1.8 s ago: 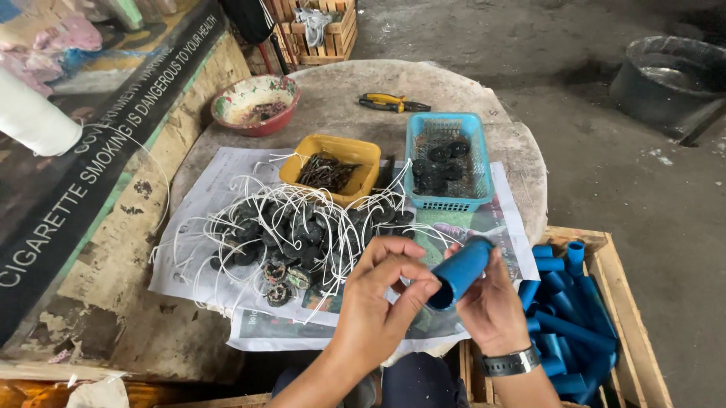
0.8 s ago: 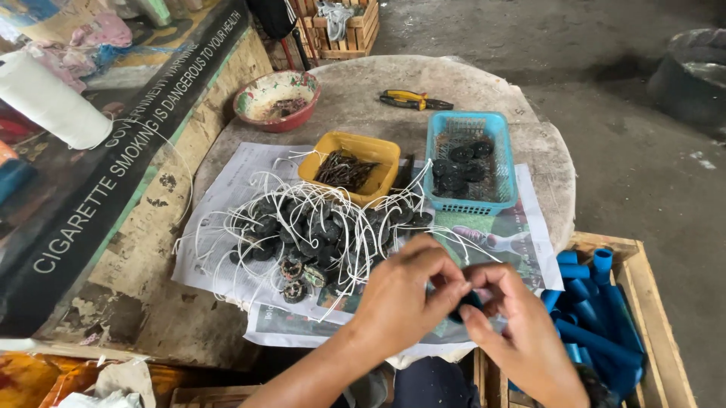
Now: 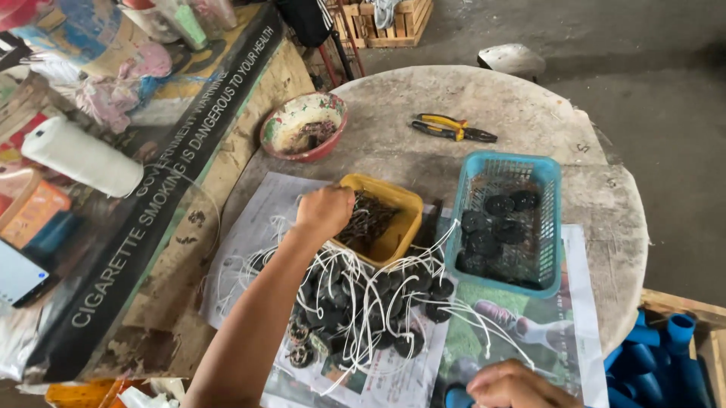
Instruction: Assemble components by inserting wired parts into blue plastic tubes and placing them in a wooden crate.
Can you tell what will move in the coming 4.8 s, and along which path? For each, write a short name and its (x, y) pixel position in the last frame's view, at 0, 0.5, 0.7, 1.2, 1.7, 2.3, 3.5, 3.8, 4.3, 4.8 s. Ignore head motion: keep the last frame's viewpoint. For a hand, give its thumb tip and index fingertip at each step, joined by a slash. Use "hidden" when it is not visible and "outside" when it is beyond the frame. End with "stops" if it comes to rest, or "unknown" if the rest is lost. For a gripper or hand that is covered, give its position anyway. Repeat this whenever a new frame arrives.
blue plastic tube with black end cap: (458, 398) (461, 390) (460, 401) (443, 402) (444, 396) (448, 394) (449, 401) (444, 401) (418, 401) (419, 396)
thin metal nail: hidden (363, 207) (368, 238) outside (418, 394) (424, 399) outside outside (417, 396) (409, 384)
left hand: (345, 203)/(349, 210) (358, 211)/(354, 210) (371, 236)/(380, 201) outside (390, 397)/(393, 397) (404, 401)/(403, 403) outside outside (395, 374)/(398, 384) (390, 391)/outside
right hand: (478, 395)/(472, 403) (478, 377)/(474, 392) (478, 383)/(481, 393) (462, 388)/(455, 388) (465, 387)/(461, 388) (468, 386)/(466, 388) (468, 397)/(464, 405) (463, 398)/(458, 404) outside/(422, 379) outside/(437, 356)

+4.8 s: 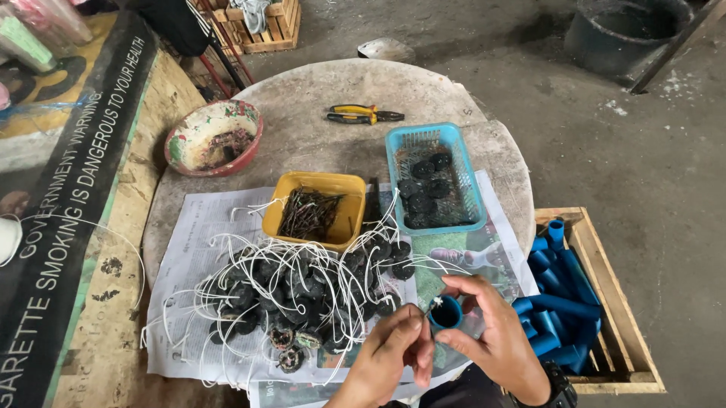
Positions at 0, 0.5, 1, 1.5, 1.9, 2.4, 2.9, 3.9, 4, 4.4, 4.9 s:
blue plastic tube with black end cap: (444, 313) (437, 328) (435, 339) (431, 338) (435, 338) (433, 346) (433, 344) (435, 348) (436, 351) (437, 352) (478, 318)
thin metal nail: (432, 308) (437, 335) (438, 349) (438, 352) (437, 354) (437, 357) (436, 354) (440, 354) (442, 357) (444, 358) hidden
left hand: (419, 321)/(424, 339) (430, 354)/(414, 365) (430, 358)/(413, 381) (432, 360)/(411, 380) (427, 360)/(417, 378) (416, 363)/(407, 369) (416, 367)/(418, 353) (417, 350)/(411, 353) (420, 351)/(413, 356) (423, 355)/(412, 354) (419, 389)/(397, 314)
right hand: (437, 334)/(445, 279) (428, 349)/(427, 294) (454, 340)/(446, 339) (449, 341)/(440, 348) (446, 361)/(439, 341) (447, 366)/(444, 338) (459, 344)/(452, 344) (435, 368)/(435, 332) (437, 371)/(433, 335) (438, 372)/(435, 334) (544, 310)/(532, 289)

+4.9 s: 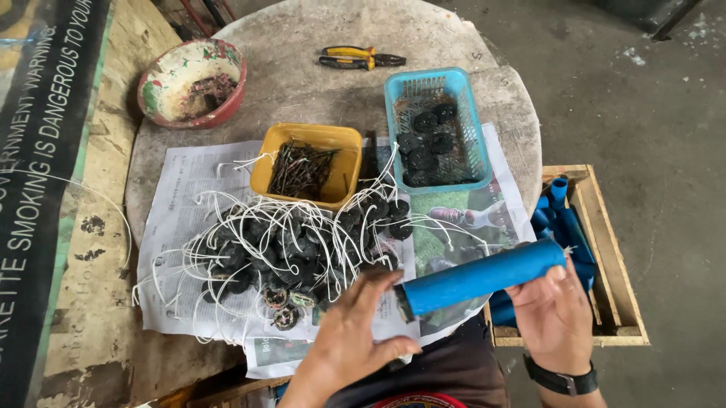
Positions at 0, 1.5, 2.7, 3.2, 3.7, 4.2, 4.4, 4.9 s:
blue plastic tube with black end cap: (481, 278) (442, 314) (433, 298) (431, 293) (402, 331) (397, 341) (400, 341) (402, 337)
left hand: (418, 347)/(396, 273) (452, 338)/(425, 292) (406, 307)/(407, 270) (415, 295)/(408, 287) (413, 357)/(378, 310) (398, 367)/(376, 326) (404, 366)/(381, 322) (403, 363)/(381, 315)
right hand: (553, 271)/(542, 249) (439, 331)/(448, 305) (424, 314)/(430, 290) (437, 316)/(445, 267) (413, 349)/(406, 311) (404, 351)/(402, 311) (407, 353)/(405, 313) (409, 349)/(409, 308)

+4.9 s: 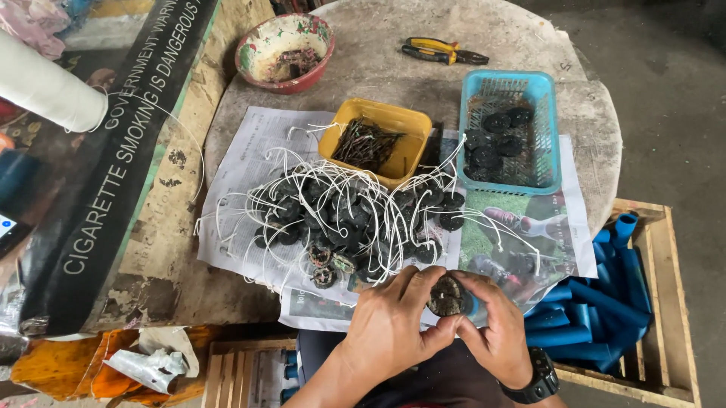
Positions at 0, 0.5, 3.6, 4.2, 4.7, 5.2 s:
blue plastic tube with black end cap: (453, 298) (423, 318) hidden hidden hidden hidden
blue plastic tube: hidden hidden hidden hidden (529, 313) (493, 307)
left hand: (455, 316)/(439, 268) (422, 339)/(411, 290) unknown
right hand: (454, 315)/(461, 278) (434, 336)/(441, 293) (595, 336)/(613, 327) unknown

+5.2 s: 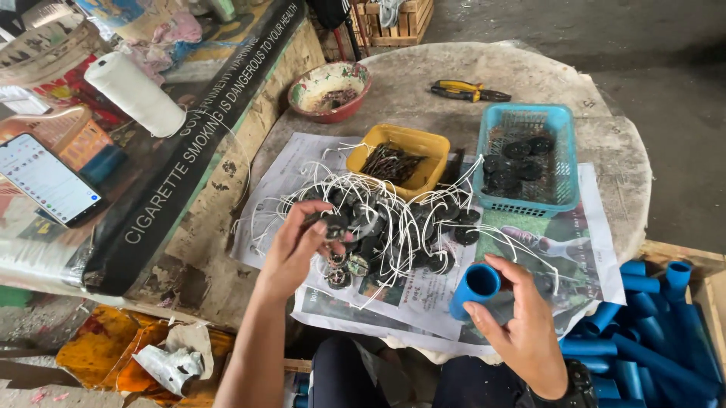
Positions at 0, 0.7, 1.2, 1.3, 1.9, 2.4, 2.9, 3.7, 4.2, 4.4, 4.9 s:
blue plastic tube: (474, 291) (473, 371) (528, 349) (526, 346) (505, 346) (474, 368) (481, 355) (567, 318) (505, 344) (503, 340) (476, 307)
black round cap with white string: (329, 227) (379, 282) (360, 319) (360, 315) (354, 266) (435, 280) (467, 383) (404, 368) (439, 354) (412, 321) (429, 296)
left hand: (323, 224)/(329, 212) (362, 269)/(385, 262) (342, 301)/(367, 304) (348, 308)/(366, 303) (350, 265)/(358, 246) (436, 287)/(443, 254) (472, 397)/(484, 358) (410, 350)/(424, 348) (447, 356)/(461, 330) (432, 328)/(439, 310) (436, 289)/(443, 279)
right hand: (472, 306)/(491, 257) (473, 378)/(440, 325) (551, 348)/(522, 297) (539, 350)/(515, 298) (482, 358)/(479, 307) (452, 366)/(437, 317) (460, 347)/(456, 296) (510, 338)/(517, 287) (470, 359)/(483, 302) (467, 350)/(497, 289) (470, 315)/(472, 267)

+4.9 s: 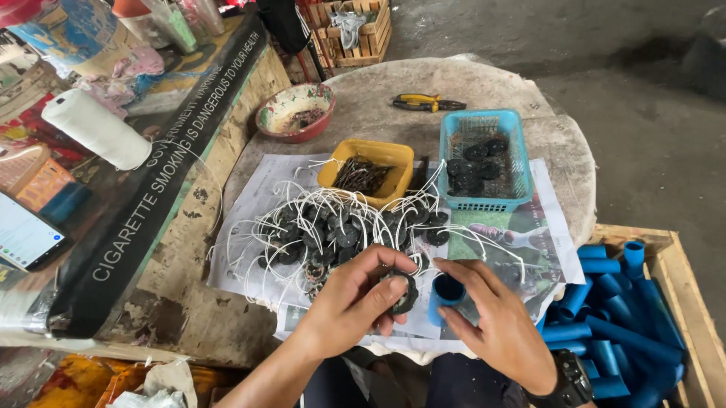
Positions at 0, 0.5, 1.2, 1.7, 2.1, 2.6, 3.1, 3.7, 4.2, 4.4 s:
blue plastic tube: (445, 298) (441, 295) (439, 297) (442, 297) (441, 296) (438, 294) (490, 276) (482, 283) (481, 288) (467, 289)
black round cap with white string: (398, 291) (411, 290) (407, 282) (420, 281) (436, 279) (439, 279) hidden hidden hidden hidden
left hand: (403, 284)/(410, 275) (417, 275)/(425, 272) (415, 270)/(418, 268) (423, 302)/(430, 263) (438, 301)/(441, 260) (442, 303)/(438, 254) (387, 306)/(402, 291) (412, 294)/(411, 290) (474, 256)/(478, 256) (476, 243)/(473, 251)
right hand: (440, 307)/(437, 261) (443, 302)/(442, 282) (443, 302)/(449, 292) (439, 307)/(443, 283) (434, 305)/(450, 249) (442, 306)/(437, 272) (528, 258)/(512, 243) (534, 270)/(534, 246) (498, 309)/(480, 302) (497, 321)/(486, 287)

